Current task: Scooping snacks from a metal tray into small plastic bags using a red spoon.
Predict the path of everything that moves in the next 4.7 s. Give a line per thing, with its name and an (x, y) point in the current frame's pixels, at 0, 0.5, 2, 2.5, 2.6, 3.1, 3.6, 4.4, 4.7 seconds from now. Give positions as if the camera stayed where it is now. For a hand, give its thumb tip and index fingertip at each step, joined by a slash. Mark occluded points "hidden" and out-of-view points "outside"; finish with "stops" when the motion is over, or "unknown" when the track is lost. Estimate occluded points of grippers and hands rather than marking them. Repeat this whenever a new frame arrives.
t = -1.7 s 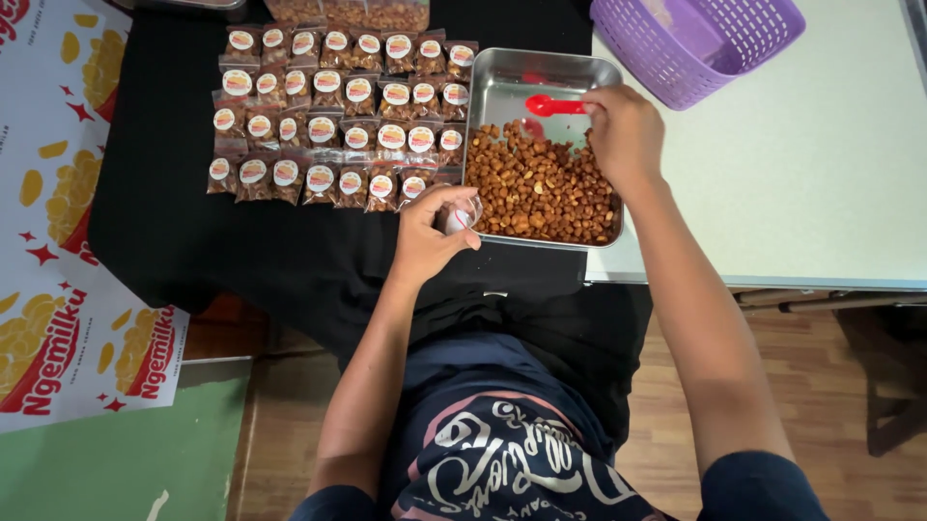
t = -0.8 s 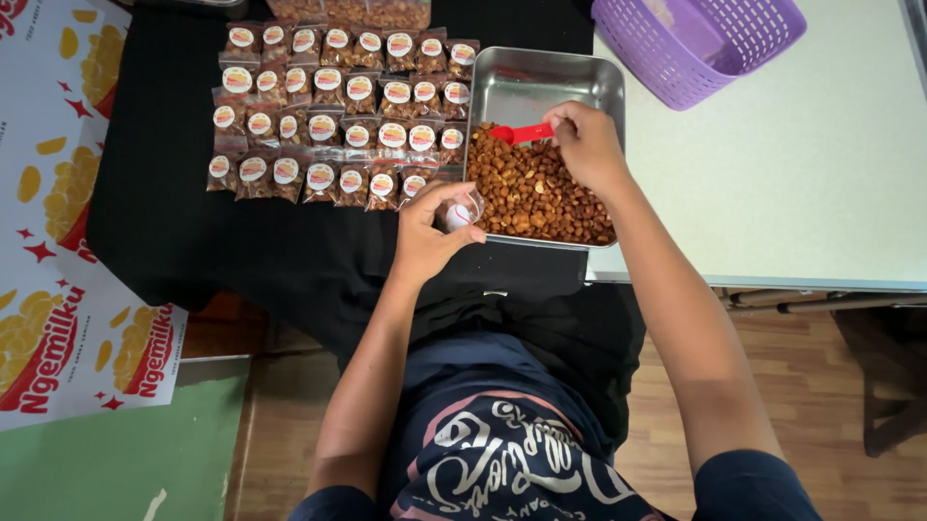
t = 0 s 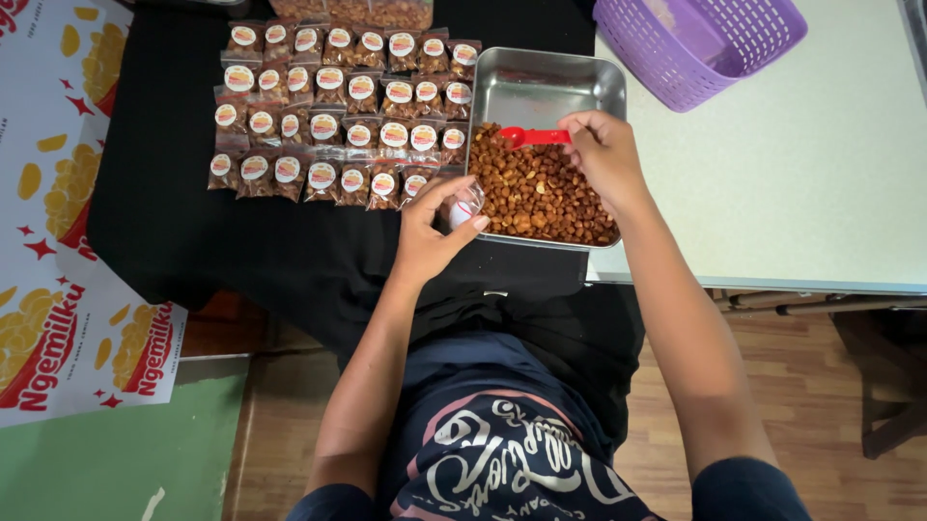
red plastic spoon: (533, 137) (526, 175) (536, 151) (543, 157) (540, 163) (543, 169) (545, 168) (555, 161) (554, 162)
small clear zip bag with round label: (463, 208) (464, 210) (432, 200) (433, 194) (434, 195) (434, 188) (452, 196) stops
left hand: (487, 221)/(473, 178) (487, 224)/(472, 179) (405, 202)/(438, 165) (426, 203)/(442, 166) (425, 202)/(441, 164) (424, 198)/(430, 159) (464, 210)/(450, 165) (471, 216)/(451, 166) (456, 200)/(452, 167)
right hand: (576, 124)/(560, 125) (577, 158)/(559, 155) (577, 148)/(569, 142) (580, 152)/(572, 146) (575, 160)/(569, 154) (580, 168)/(574, 162) (584, 168)/(579, 159) (598, 165)/(591, 156) (598, 163)/(591, 156)

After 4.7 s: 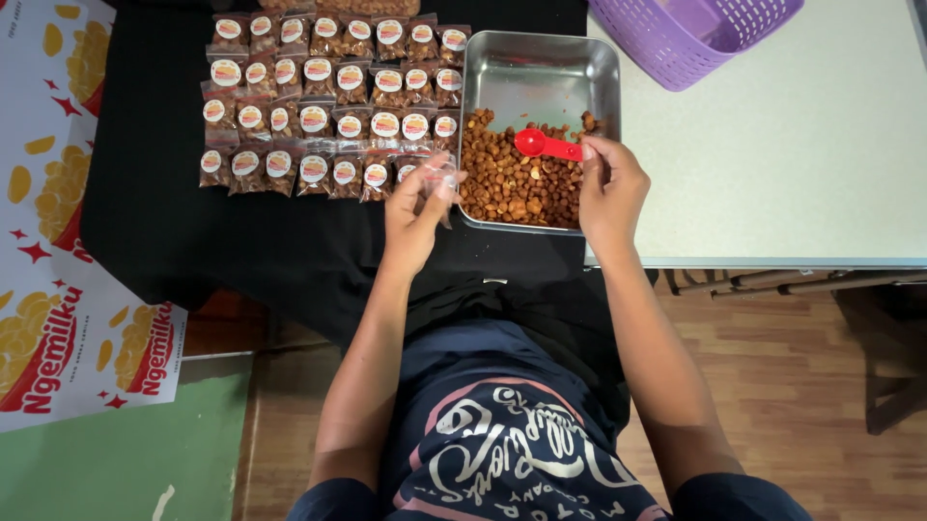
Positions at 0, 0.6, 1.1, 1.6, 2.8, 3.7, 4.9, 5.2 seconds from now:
red plastic spoon: (547, 146) (549, 145) (548, 98) (510, 103) (517, 131) (489, 176) (460, 208) (459, 207)
small clear zip bag with round label: (442, 182) (439, 180) (446, 179) (447, 179) (452, 187) (459, 197) (451, 213) (451, 213)
left hand: (449, 188)/(444, 155) (455, 194)/(431, 147) (454, 193)/(450, 161) (455, 196)/(444, 156) (465, 200)/(452, 158) (482, 214)/(461, 163) (490, 226)/(468, 171) (489, 227)/(469, 173)
right hand: (592, 145)/(585, 139) (593, 145)/(584, 138) (595, 97)/(574, 93) (545, 91)/(530, 96) (565, 112)/(549, 110) (525, 159)/(499, 156) (487, 196)/(468, 197) (482, 197)/(469, 197)

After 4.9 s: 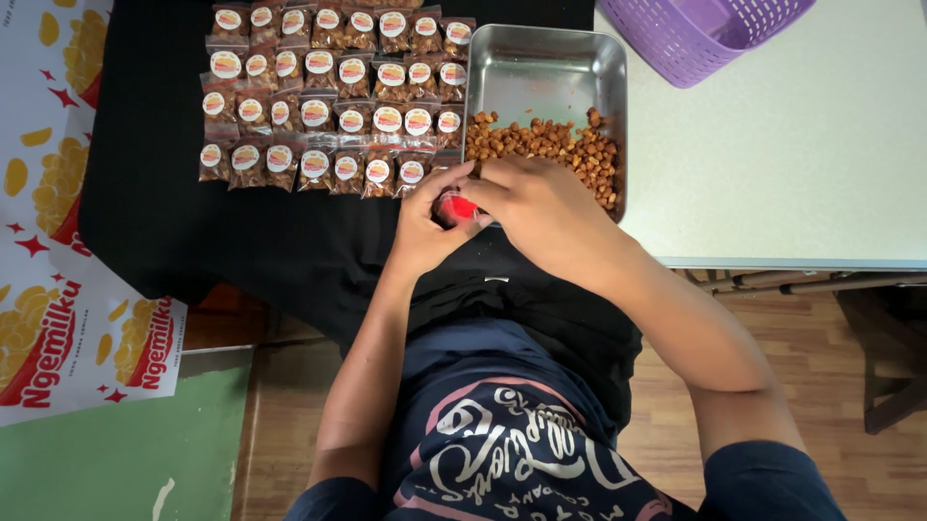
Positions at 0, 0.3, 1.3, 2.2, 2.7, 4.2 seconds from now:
red plastic spoon: (463, 205) (462, 205) (466, 194) (527, 107) (564, 102) (552, 124)
small clear zip bag with round label: (453, 210) (453, 210) (454, 205) (450, 194) (446, 192) (454, 193)
left hand: (492, 224)/(471, 168) (492, 225)/(473, 169) (491, 220)/(469, 164) (464, 202)/(453, 154) (466, 199)/(450, 151) (475, 206)/(456, 154)
right hand: (491, 194)/(472, 195) (485, 195)/(473, 194) (494, 176)/(483, 185) (594, 100)/(566, 92) (615, 110)/(592, 97) (605, 121)/(573, 117)

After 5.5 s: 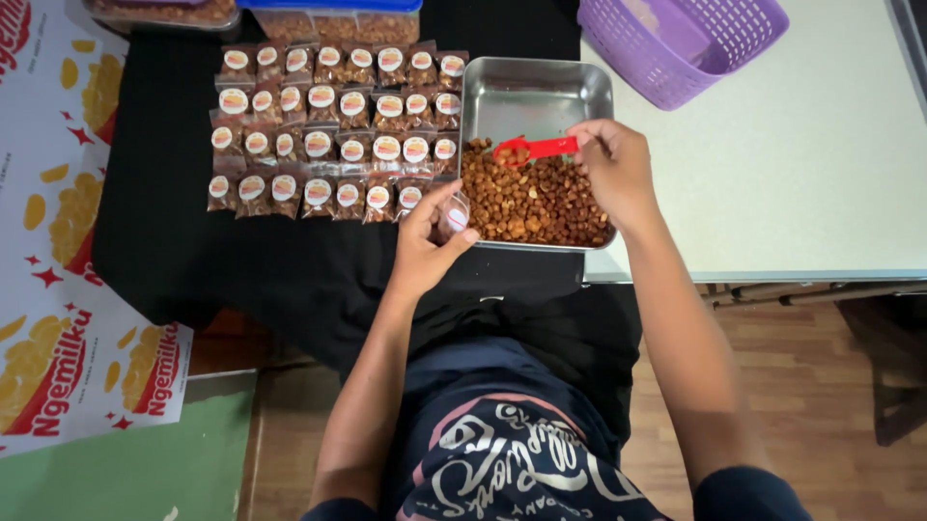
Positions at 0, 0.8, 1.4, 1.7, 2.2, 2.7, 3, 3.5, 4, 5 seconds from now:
red plastic spoon: (536, 148) (499, 193) (488, 198) (472, 206) (542, 151) (548, 162) stops
small clear zip bag with round label: (453, 216) (453, 221) (454, 218) (453, 221) (443, 197) (442, 201) (438, 201) (430, 202) (425, 200) (431, 218)
left hand: (478, 235)/(460, 184) (480, 238)/(462, 191) (479, 237)/(459, 193) (479, 237)/(459, 191) (456, 214)/(430, 165) (467, 224)/(433, 177) (453, 218)/(427, 181) (446, 212)/(418, 172) (450, 209)/(431, 181) (464, 231)/(435, 187)
right hand: (586, 137)/(570, 133) (540, 182)/(524, 175) (528, 193)/(510, 190) (520, 206)/(493, 206) (591, 162)/(575, 147) (594, 170)/(579, 156) stops

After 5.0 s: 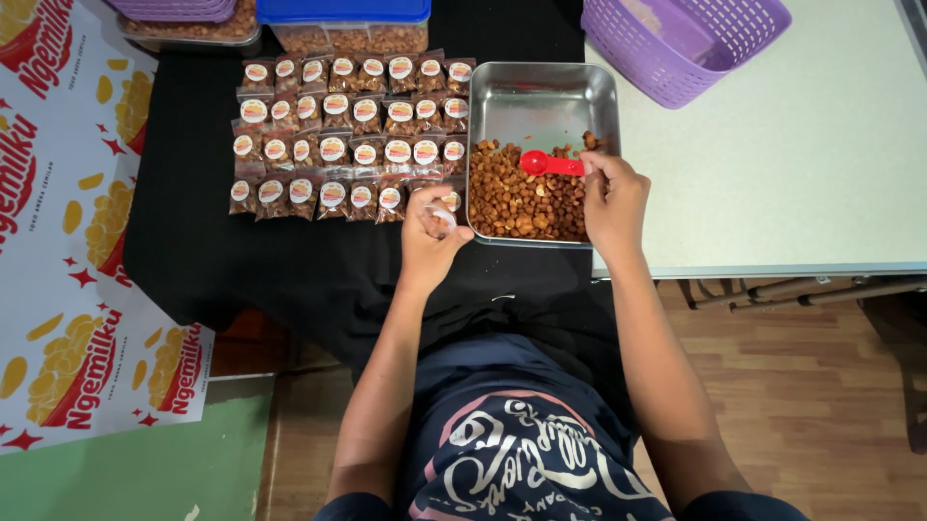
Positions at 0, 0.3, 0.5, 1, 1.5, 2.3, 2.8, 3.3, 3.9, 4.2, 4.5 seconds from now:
red plastic spoon: (552, 165) (552, 165) (554, 163) (553, 164) (553, 164) (565, 137) (536, 145) stops
left hand: (473, 231)/(444, 189) (479, 240)/(462, 233) (443, 214)/(447, 217) (445, 202)/(455, 205) (473, 232)/(433, 195) (451, 214)/(446, 194) (463, 217)/(448, 187) (469, 221)/(447, 186) stops
right hand: (596, 170)/(582, 155) (596, 172)/(583, 157) (597, 169)/(584, 155) (597, 169)/(585, 156) (598, 169)/(584, 154) (601, 139)/(592, 123) (575, 143)/(559, 140) (569, 141)/(554, 140) (570, 138)/(555, 136) (571, 135)/(557, 132) (577, 135)/(562, 131)

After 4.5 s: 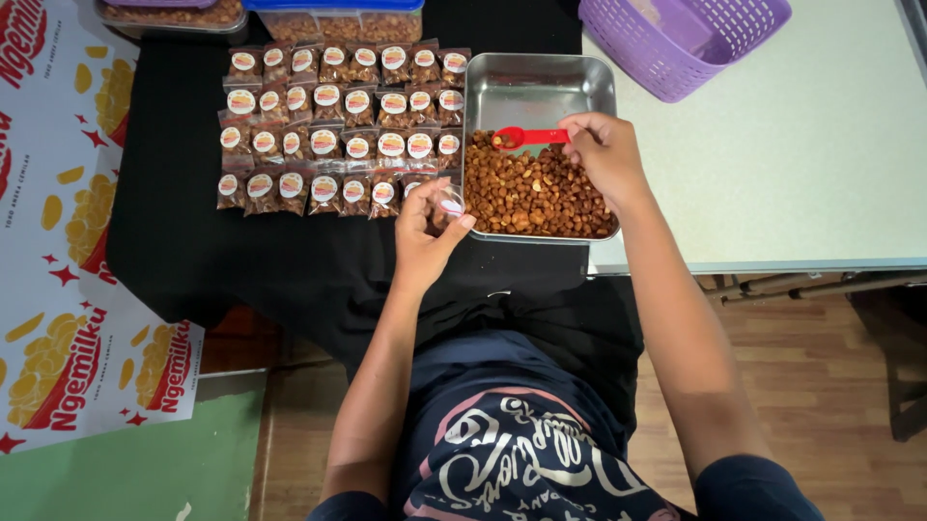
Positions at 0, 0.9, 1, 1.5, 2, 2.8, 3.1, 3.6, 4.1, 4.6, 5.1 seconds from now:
red plastic spoon: (532, 137) (493, 180) (489, 184) (474, 190) (496, 166) (542, 157) (544, 157) (543, 157) (543, 157) (544, 156) (551, 152)
left hand: (468, 218)/(445, 182) (470, 217)/(450, 186) (472, 219)/(451, 185) (477, 222)/(451, 187) (476, 225)/(441, 178) (465, 225)/(433, 183) (470, 228)/(434, 181) (457, 214)/(435, 177) (461, 216)/(440, 178) (431, 196)/(443, 187) (423, 193)/(439, 186)
right hand: (574, 130)/(559, 125) (535, 171)/(516, 166) (536, 178)/(514, 171) (520, 189)/(496, 194) (551, 171)/(524, 168) (584, 163)/(571, 152) (586, 160)/(575, 150) (585, 161)/(573, 150) (586, 162)/(574, 150) (587, 164)/(574, 149) (593, 162)/(582, 147)

